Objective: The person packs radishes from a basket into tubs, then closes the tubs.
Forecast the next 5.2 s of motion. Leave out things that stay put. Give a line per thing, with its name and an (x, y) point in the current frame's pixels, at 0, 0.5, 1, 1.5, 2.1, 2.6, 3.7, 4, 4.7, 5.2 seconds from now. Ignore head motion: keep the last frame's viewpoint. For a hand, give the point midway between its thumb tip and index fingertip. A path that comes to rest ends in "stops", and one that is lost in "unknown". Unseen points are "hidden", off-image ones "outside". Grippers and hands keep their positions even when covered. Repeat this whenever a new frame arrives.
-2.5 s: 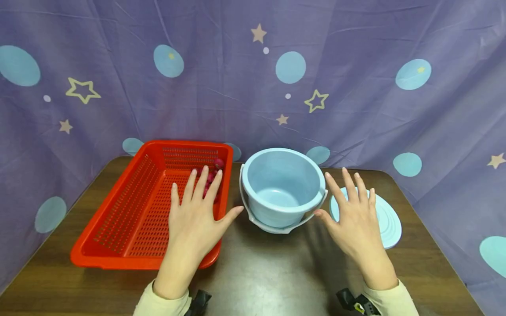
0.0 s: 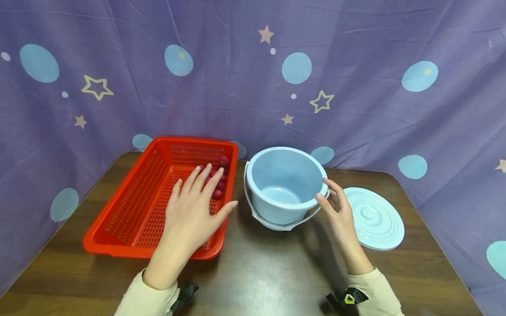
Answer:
small red radish: (225, 160) (225, 160) (225, 160) (225, 160) (225, 160) (224, 159) (225, 152) (230, 149) (252, 160) (267, 169)
left hand: (224, 185) (227, 177) (223, 157) (219, 151) (215, 157) (220, 159) (220, 153) (224, 151) (245, 163) (261, 173)

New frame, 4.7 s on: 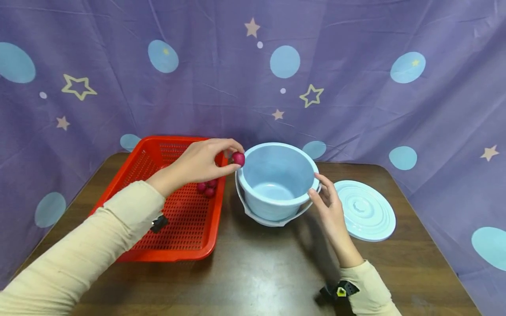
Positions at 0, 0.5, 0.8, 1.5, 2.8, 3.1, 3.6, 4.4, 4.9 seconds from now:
small red radish: (238, 159) (255, 167) (257, 174) hidden hidden hidden hidden hidden hidden
left hand: (235, 160) (251, 170) (254, 176) (251, 173) (208, 169) (203, 174) (199, 181) stops

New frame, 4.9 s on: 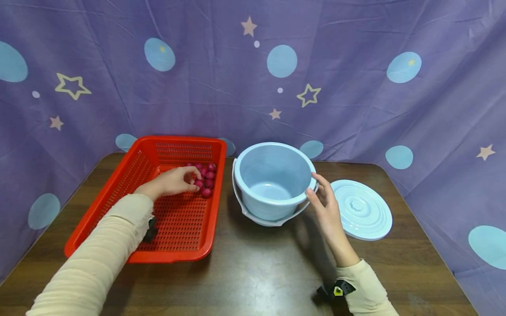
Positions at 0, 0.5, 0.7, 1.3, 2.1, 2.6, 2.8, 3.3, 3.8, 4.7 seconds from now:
small red radish: (198, 183) (197, 171) (198, 167) (213, 158) (239, 163) (247, 170) (249, 172) (260, 194) hidden hidden
left hand: (194, 184) (192, 172) (193, 168) (208, 158) (234, 164) (243, 172) (244, 174) (239, 170) (215, 163) (203, 181)

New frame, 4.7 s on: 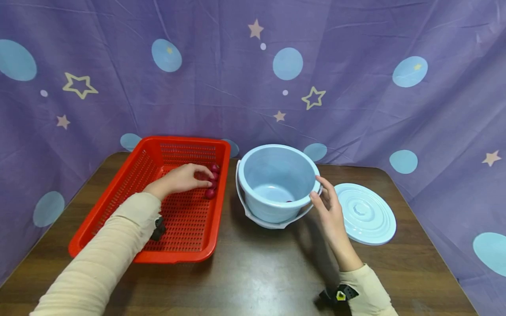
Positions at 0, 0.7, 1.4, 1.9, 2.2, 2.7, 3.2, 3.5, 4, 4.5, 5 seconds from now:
small red radish: (210, 193) (210, 193) (210, 193) (210, 187) (209, 179) (210, 170) (219, 167) (225, 163) (241, 164) (256, 172) (252, 175)
left hand: (207, 182) (205, 191) (204, 194) (203, 188) (203, 180) (204, 171) (213, 167) (220, 165) (235, 165) (250, 173) (247, 176)

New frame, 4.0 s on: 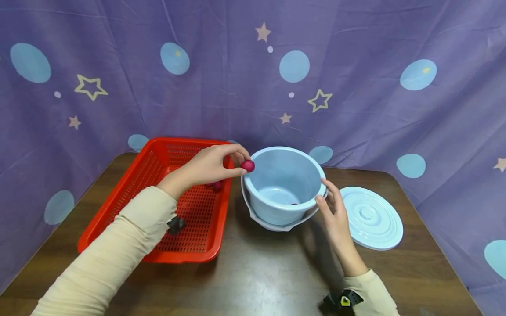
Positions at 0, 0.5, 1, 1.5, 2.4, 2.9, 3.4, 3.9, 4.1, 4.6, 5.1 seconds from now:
small red radish: (247, 166) (262, 173) (258, 176) hidden hidden hidden hidden hidden hidden hidden hidden
left hand: (242, 166) (255, 174) (253, 177) (247, 168) (218, 165) (212, 171) (205, 175) (205, 181) (204, 182) (205, 182) (204, 179)

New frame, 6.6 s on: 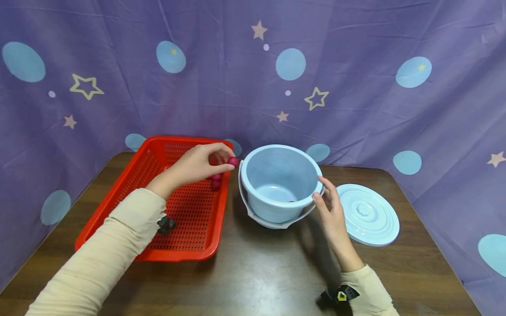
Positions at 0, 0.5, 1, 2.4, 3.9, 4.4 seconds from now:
small red radish: (232, 162) (247, 165) (251, 170) hidden hidden hidden
left hand: (228, 164) (241, 166) (246, 171) (214, 173) (209, 187) (209, 183)

